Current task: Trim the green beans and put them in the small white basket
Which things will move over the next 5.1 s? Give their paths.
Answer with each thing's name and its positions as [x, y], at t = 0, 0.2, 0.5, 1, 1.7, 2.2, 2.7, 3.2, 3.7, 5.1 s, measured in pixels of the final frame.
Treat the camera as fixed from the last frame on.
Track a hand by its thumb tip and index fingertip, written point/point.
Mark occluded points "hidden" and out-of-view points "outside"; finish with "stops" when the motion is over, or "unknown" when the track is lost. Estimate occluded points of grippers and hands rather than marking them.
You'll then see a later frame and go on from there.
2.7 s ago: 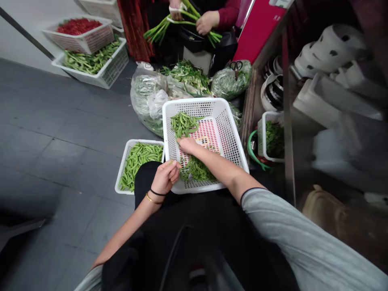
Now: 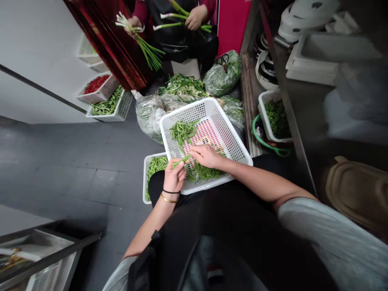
handful of green beans: [178, 162] [179, 168] [176, 166] [164, 170] [179, 167] [184, 169] [186, 176] [160, 166] [169, 164] [177, 174]
left hand: [185, 164]/[183, 164] [191, 172]/[190, 169] [175, 160]/[174, 165] [165, 162]/[168, 161] [185, 164]/[184, 167] [192, 167]/[190, 170] [195, 175]/[196, 177] [164, 156]/[165, 157] [176, 162]/[177, 163] [177, 167]/[180, 170]
right hand: [190, 153]/[194, 159] [190, 165]/[195, 168] [192, 159]/[197, 164] [184, 154]/[184, 151] [195, 165]/[194, 166] [197, 172]/[198, 174] [196, 171]/[197, 169] [199, 164]/[198, 164] [194, 146]/[197, 145] [191, 163]/[192, 168]

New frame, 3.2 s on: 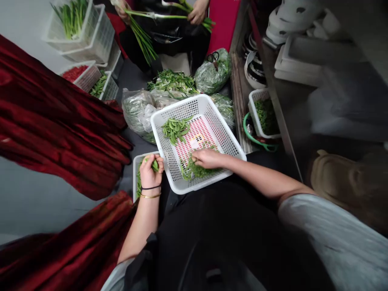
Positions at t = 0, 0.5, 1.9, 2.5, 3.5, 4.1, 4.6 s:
handful of green beans: [155, 165] [164, 163] [174, 173] [164, 170] [174, 164] [178, 174] [168, 175]
left hand: [158, 154]/[160, 155] [172, 160]/[172, 161] [173, 165]/[176, 168] [169, 163]/[166, 169] [186, 161]/[179, 152] [185, 170]/[185, 166] [168, 167]/[171, 169]
right hand: [195, 162]/[194, 161] [188, 143]/[191, 142] [188, 161]/[189, 166] [182, 140]/[183, 140] [189, 170]/[191, 173] [194, 162]/[192, 157] [192, 161]/[196, 168]

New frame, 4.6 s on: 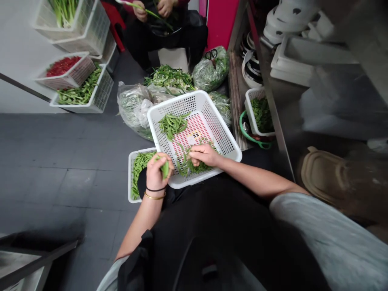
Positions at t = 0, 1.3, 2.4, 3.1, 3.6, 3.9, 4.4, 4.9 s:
handful of green beans: [164, 168] [179, 172] [177, 166] [180, 171] [172, 165] [169, 166] [171, 173] [174, 166]
left hand: [165, 161]/[167, 163] [187, 165]/[184, 167] [178, 156]/[178, 159] [193, 171]/[188, 171] [179, 161]/[181, 158] [172, 160]/[176, 161] [172, 160]/[180, 161] [177, 155]/[178, 157]
right hand: [189, 156]/[193, 163] [188, 178]/[190, 179] [188, 158]/[189, 160] [181, 161]/[183, 163] [187, 130]/[189, 131] [176, 131]/[180, 135] [176, 128]/[174, 127] [183, 164]/[185, 160]

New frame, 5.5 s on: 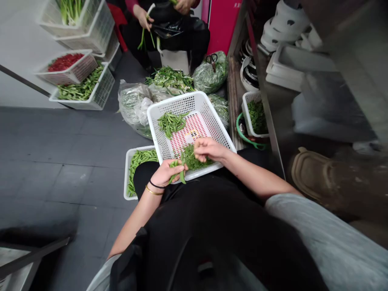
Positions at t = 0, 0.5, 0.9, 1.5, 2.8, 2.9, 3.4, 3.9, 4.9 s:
handful of green beans: [177, 171] [179, 164] [147, 156] [161, 161] [173, 166] [173, 166] [170, 161] [178, 160] [166, 154]
left hand: [185, 166]/[186, 168] [188, 167]/[186, 167] [149, 147]/[153, 151] [169, 152]/[169, 154] [177, 153]/[177, 157] [178, 152]/[177, 157] [175, 149]/[174, 152] [190, 161]/[188, 160] [169, 145]/[169, 140]
right hand: [193, 154]/[195, 155] [187, 163]/[189, 165] [188, 152]/[190, 153] [182, 137]/[186, 139] [198, 160]/[200, 160] [193, 159]/[194, 157] [188, 156]/[195, 161] [190, 159]/[194, 161] [188, 151]/[190, 155]

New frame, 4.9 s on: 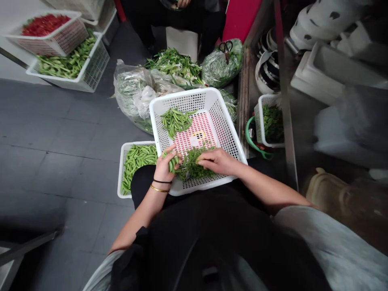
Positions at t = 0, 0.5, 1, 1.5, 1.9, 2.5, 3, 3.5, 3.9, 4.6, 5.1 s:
handful of green beans: [173, 162] [172, 165] [180, 177] [189, 190] [178, 177] [175, 174] [119, 162] hidden hidden hidden hidden
green bean: hidden hidden hidden hidden hidden hidden hidden [192, 134] [185, 162] [194, 186] [195, 174]
left hand: [177, 153]/[176, 145] [178, 157]/[180, 152] [190, 167]/[190, 167] [201, 181]/[198, 185] [188, 165]/[182, 167] [191, 171]/[188, 168] [120, 152]/[119, 153] unknown
right hand: [200, 163]/[201, 167] [183, 128]/[187, 130] [196, 172]/[193, 171] [200, 179]/[202, 176] [208, 169]/[205, 160] [194, 165]/[194, 165] [199, 160]/[195, 155] [194, 131]/[194, 132] [197, 162]/[198, 162] [221, 162]/[218, 154] [201, 173]/[201, 181]

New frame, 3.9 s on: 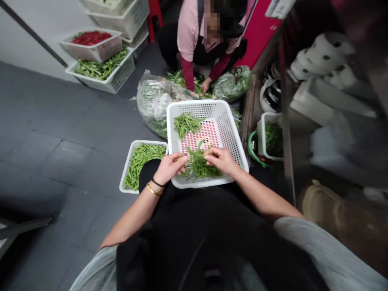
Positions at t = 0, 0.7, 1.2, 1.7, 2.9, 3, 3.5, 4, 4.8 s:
green bean: [195, 154] [201, 175] [204, 163] [175, 150] [188, 162] [189, 164] [187, 166] [193, 174] [176, 162]
green bean: hidden hidden hidden hidden [201, 169] [202, 170] [198, 173] [202, 184] [191, 164]
left hand: [186, 159]/[186, 159] [203, 175]/[204, 176] [207, 167]/[206, 172] [178, 149]/[178, 147] [201, 162]/[200, 166] [202, 164]/[199, 167] [201, 169]/[201, 171] [206, 179]/[204, 183] [188, 161]/[191, 160]
right hand: [205, 157]/[205, 157] [227, 157]/[225, 151] [209, 163]/[208, 171] [209, 144]/[209, 140] [208, 172]/[204, 170] [207, 173]/[205, 173] [215, 171]/[212, 171] [216, 170]/[214, 174] [212, 163]/[210, 169]

